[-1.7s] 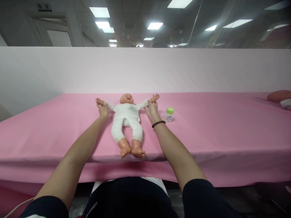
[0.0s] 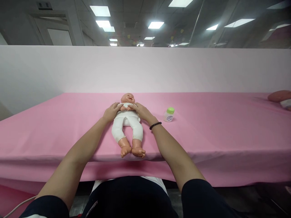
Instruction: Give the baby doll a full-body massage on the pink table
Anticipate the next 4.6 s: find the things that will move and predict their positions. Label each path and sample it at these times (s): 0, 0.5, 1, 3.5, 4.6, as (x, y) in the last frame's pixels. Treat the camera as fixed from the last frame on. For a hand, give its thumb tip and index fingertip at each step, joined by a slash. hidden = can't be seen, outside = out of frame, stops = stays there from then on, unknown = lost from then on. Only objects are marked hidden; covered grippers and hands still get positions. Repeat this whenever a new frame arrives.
right hand: (133, 110)/(128, 106) (144, 100)/(151, 93) (147, 101)/(154, 95) (160, 104)/(158, 104) (159, 102)/(157, 103)

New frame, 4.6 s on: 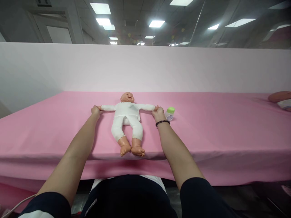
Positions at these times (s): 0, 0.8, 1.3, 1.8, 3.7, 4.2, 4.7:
baby doll in white outfit: (127, 114) (127, 115) (127, 115) (127, 115) (127, 122) (127, 115) (127, 117)
right hand: (160, 102)/(157, 102) (160, 103)/(158, 104) (160, 103)/(157, 104) (159, 102)/(157, 103) (140, 103)/(142, 101) (144, 101)/(144, 98) (147, 114)/(144, 115)

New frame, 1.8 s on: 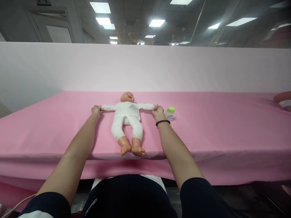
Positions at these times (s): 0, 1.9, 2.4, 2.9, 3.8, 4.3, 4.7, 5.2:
baby doll in white outfit: (127, 114) (128, 122) (127, 115) (128, 117) (128, 122) (127, 115) (127, 116) (128, 122)
right hand: (159, 102)/(157, 103) (140, 103)/(142, 100) (144, 100)/(144, 97) (147, 114)/(144, 115) (141, 99)/(141, 103) (147, 112)/(144, 111) (147, 113)/(143, 113) (142, 100)/(141, 103)

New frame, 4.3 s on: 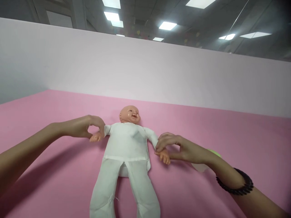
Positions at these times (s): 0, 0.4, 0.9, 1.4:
right hand: (164, 158)/(157, 153) (162, 156)/(156, 154) (150, 119)/(149, 124) (156, 124)/(153, 118)

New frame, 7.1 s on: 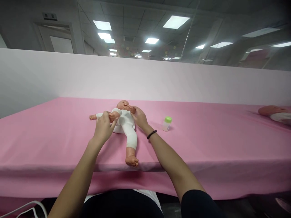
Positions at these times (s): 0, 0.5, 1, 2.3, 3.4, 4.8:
left hand: (115, 118)/(111, 118) (106, 129)/(99, 130) (102, 148)/(95, 145) (102, 138)/(96, 137) (101, 146)/(95, 145) (102, 150)/(97, 148)
right hand: (131, 113)/(131, 108) (143, 107)/(146, 104) (147, 107)/(150, 106) (147, 106)/(149, 105) (150, 108)/(150, 108) unknown

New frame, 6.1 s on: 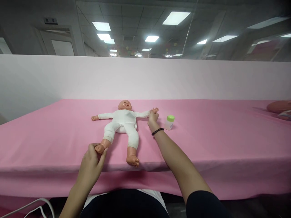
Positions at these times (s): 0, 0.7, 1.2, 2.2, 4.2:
left hand: (105, 147)/(100, 148) (115, 122)/(109, 123) (104, 153)/(99, 151) (101, 114)/(96, 116) (116, 115)/(115, 110)

